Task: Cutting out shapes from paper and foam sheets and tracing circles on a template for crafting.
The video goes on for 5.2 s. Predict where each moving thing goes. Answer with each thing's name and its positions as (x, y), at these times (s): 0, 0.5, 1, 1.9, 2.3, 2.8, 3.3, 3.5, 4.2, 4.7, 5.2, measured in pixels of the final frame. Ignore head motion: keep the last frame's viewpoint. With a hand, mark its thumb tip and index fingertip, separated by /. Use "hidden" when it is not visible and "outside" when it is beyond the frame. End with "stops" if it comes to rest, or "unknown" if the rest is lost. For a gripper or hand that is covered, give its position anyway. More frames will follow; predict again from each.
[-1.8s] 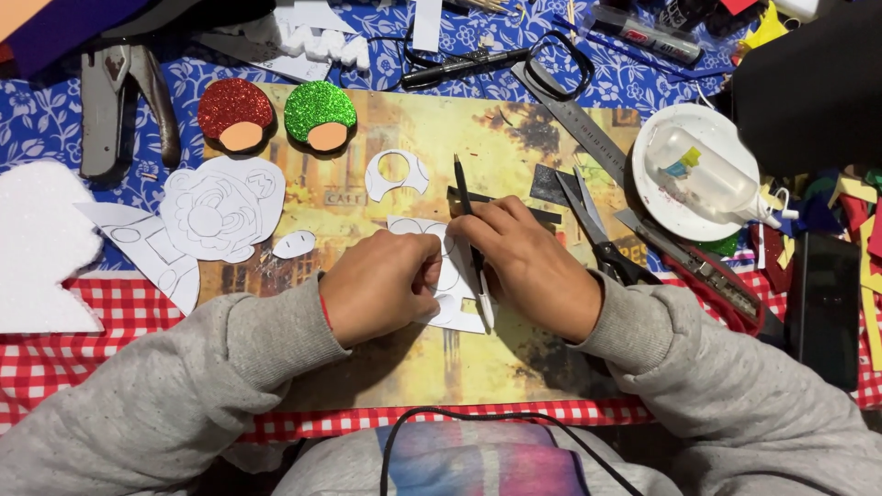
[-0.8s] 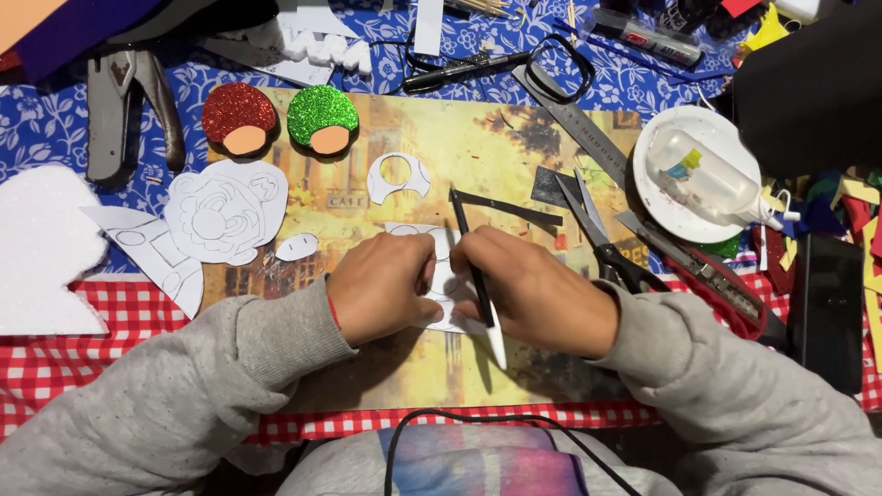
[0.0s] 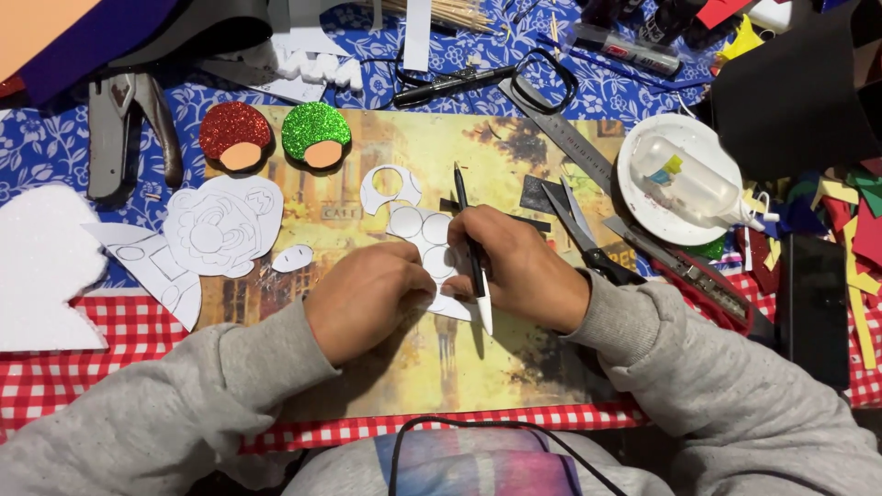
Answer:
black pen with white cap: (473, 249) (472, 244) (479, 249) (474, 245) (562, 219) (508, 258) (495, 270) (492, 271) (500, 263) (504, 268) (518, 255)
left hand: (422, 305)/(424, 301) (431, 305)/(431, 299) (435, 304)/(437, 298) (431, 307)/(438, 293) (424, 315)/(431, 301) (424, 355)/(435, 300) (447, 367)/(436, 312) (448, 366)/(437, 310) (444, 365)/(437, 300) (446, 361)/(438, 295) (441, 321)/(420, 312)
right hand: (447, 295)/(456, 238) (449, 288)/(456, 233) (456, 289)/(460, 240) (456, 278)/(461, 240) (509, 215)/(477, 222) (465, 278)/(457, 272) (455, 293)/(447, 285) (453, 295)/(443, 287) (462, 287)/(453, 276) (469, 284)/(462, 279) (478, 280)/(473, 275)

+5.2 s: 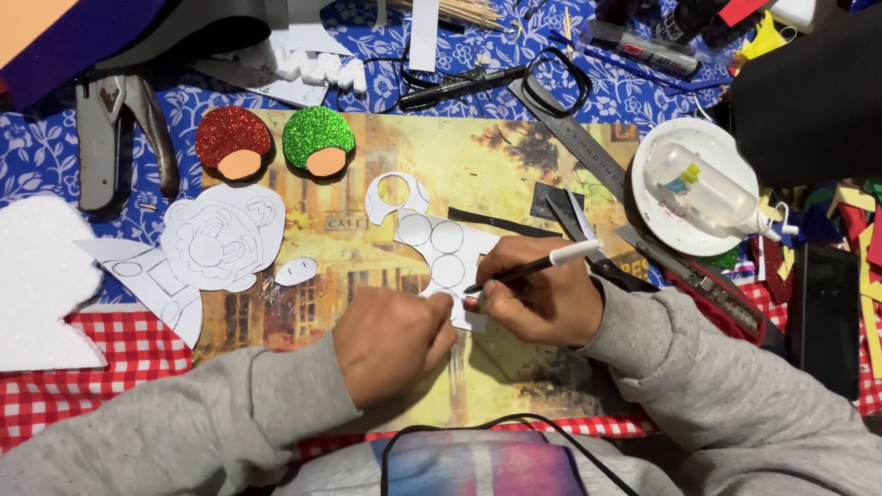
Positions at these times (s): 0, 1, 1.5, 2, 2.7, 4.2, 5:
black pen with white cap: (532, 267) (509, 297) (507, 294) (509, 279) (520, 265) (522, 309) (519, 320)
white foam sheet with traced circles: (449, 270) (450, 269) (451, 267) (450, 268) (452, 267) (463, 269) (468, 267)
left hand: (452, 333)/(431, 324) (435, 302)/(438, 295) (433, 302)/(437, 294) (434, 302)/(437, 296) (433, 302)/(437, 296) (433, 294)/(441, 281) (429, 296)/(442, 278)
right hand: (491, 293)/(486, 288) (476, 319)/(464, 317) (477, 317)/(463, 315) (484, 307)/(476, 304) (484, 292)/(481, 288) (472, 325)/(460, 316) (469, 327)/(451, 314)

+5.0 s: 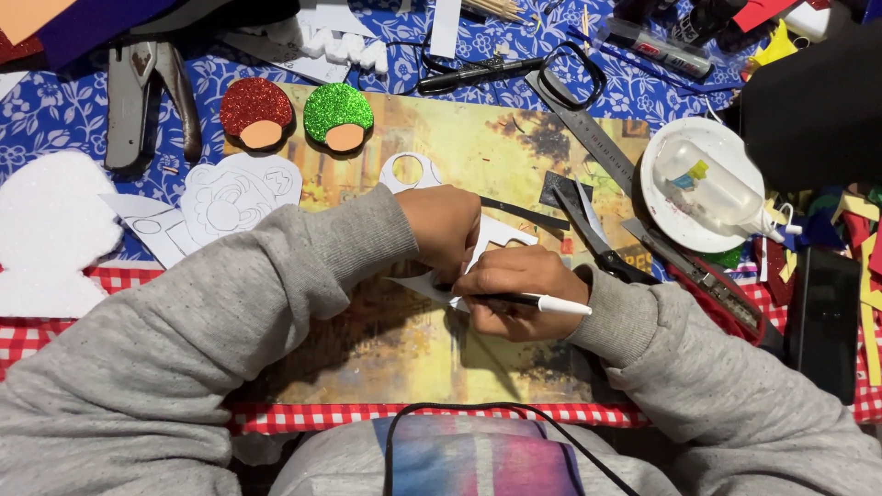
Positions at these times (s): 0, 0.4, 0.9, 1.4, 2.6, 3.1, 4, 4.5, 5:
black pen with white cap: (524, 300) (523, 298) (520, 296) (596, 205) (531, 235) (534, 227) (590, 196) (611, 164) (611, 164)
white foam sheet with traced circles: (475, 254) (474, 252) (474, 253) (470, 262) (469, 300) stops
paper mushroom cap template with hole: (409, 172) (409, 172) (409, 172) (409, 172) (409, 172) (409, 172) (433, 181) (462, 187) (469, 166)
black-handled scissors: (601, 247) (601, 247) (601, 247) (601, 247) (601, 247) (601, 247) (602, 252) (603, 255) (609, 263)
left hand: (437, 283)/(449, 267) (439, 286)/(450, 268) (441, 287)/(452, 266) (445, 283)/(446, 277) (366, 251)/(350, 232) (405, 165)/(410, 161) (419, 193)/(408, 175) (448, 207)/(449, 176) (450, 189)/(457, 168)
right hand: (476, 307)/(460, 293) (474, 310)/(459, 296) (481, 309)/(469, 303) (548, 234)/(534, 229) (502, 255)/(479, 228) (484, 257)/(471, 222) (543, 193)/(526, 164) (608, 301)/(630, 257) (630, 309)/(637, 266)

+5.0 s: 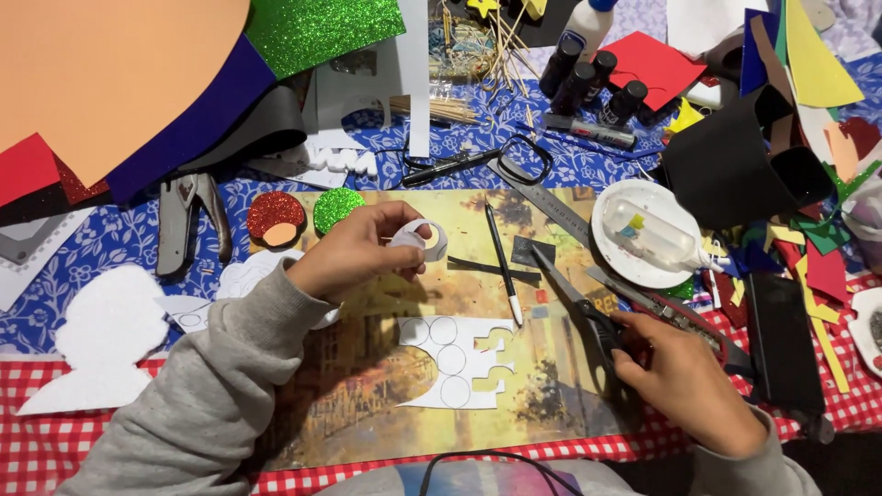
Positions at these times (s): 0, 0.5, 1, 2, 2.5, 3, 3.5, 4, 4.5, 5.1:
paper mushroom cap template with hole: (419, 240) (449, 260) (458, 243) (394, 206) (401, 207) (403, 209) (403, 209) (402, 211) stops
black-handled scissors: (586, 310) (520, 242) (501, 213) (461, 278) stops
left hand: (420, 255)/(427, 236) (451, 282)/(457, 271) (428, 319)/(430, 261) (421, 238)/(417, 228) (422, 242)/(410, 229) (422, 242)/(412, 229) (422, 242)/(412, 229) (427, 245)/(414, 230) (428, 246)/(417, 238) (428, 246)/(415, 239)
right hand: (613, 354)/(616, 310) (501, 263)/(504, 212) (478, 251)/(493, 208) (493, 339)/(447, 301) (479, 344)/(448, 300) (478, 343)/(449, 302) (481, 340)/(448, 303) stops

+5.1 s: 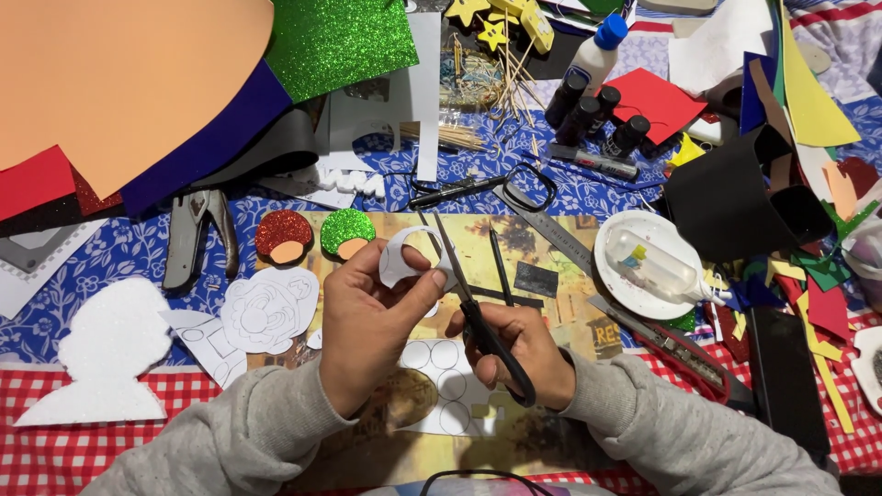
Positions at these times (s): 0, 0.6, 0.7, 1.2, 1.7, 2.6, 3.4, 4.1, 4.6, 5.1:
paper mushroom cap template with hole: (416, 256) (417, 258) (415, 258) (419, 268) (420, 270) (426, 279) (429, 282) (435, 288) stops
left hand: (436, 277)/(423, 270) (437, 279)/(427, 271) (435, 276)/(431, 269) (437, 277)/(437, 275) (440, 277)/(436, 282) (443, 280)/(439, 288) (445, 282)/(446, 287) (448, 288)/(451, 296) (446, 287)/(454, 295) (447, 283)/(455, 282)

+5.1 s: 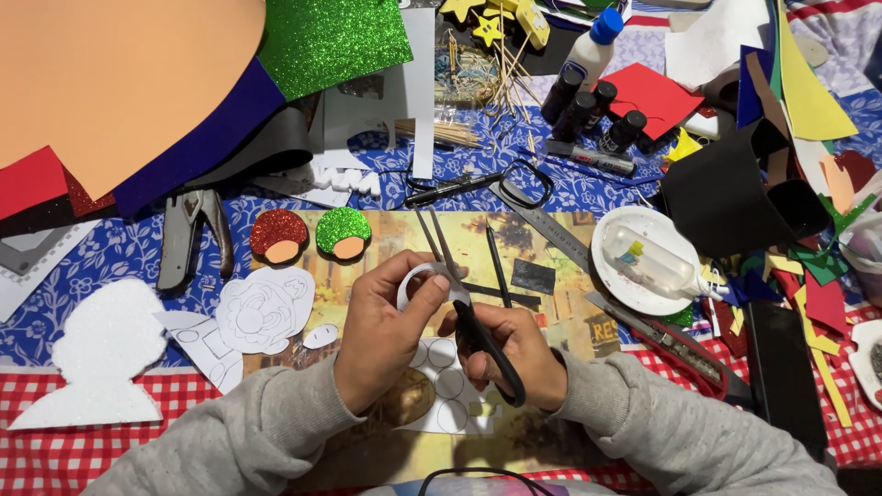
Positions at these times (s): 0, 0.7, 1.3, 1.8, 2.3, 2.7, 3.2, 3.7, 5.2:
white foam sheet with traced circles: (448, 386) (448, 386) (448, 386) (448, 386) (448, 386) (448, 386) (448, 386) (464, 387) (435, 329)
paper mushroom cap template with hole: (431, 287) (425, 283) (367, 218) (376, 218) (399, 225) (423, 230) (479, 280) (479, 280) hidden
black-handled scissors: (462, 306) (454, 307) (465, 299) (505, 312) (586, 293) (575, 295) (602, 357) stops
left hand: (444, 281)/(452, 279) (435, 276)/(443, 278) (371, 215)/(381, 219) (378, 212)/(400, 220) (403, 226)/(418, 233) (420, 239)/(416, 235) (425, 236)/(423, 234) (444, 385)/(446, 379) (440, 298)/(431, 280)
right hand: (474, 363)/(444, 335) (453, 358)/(437, 339) (468, 333)/(477, 340) (548, 335)/(521, 291) (595, 336)/(618, 296) (596, 328)/(613, 305) (487, 266)/(493, 260) (506, 276)/(500, 242) (460, 290)/(463, 267)

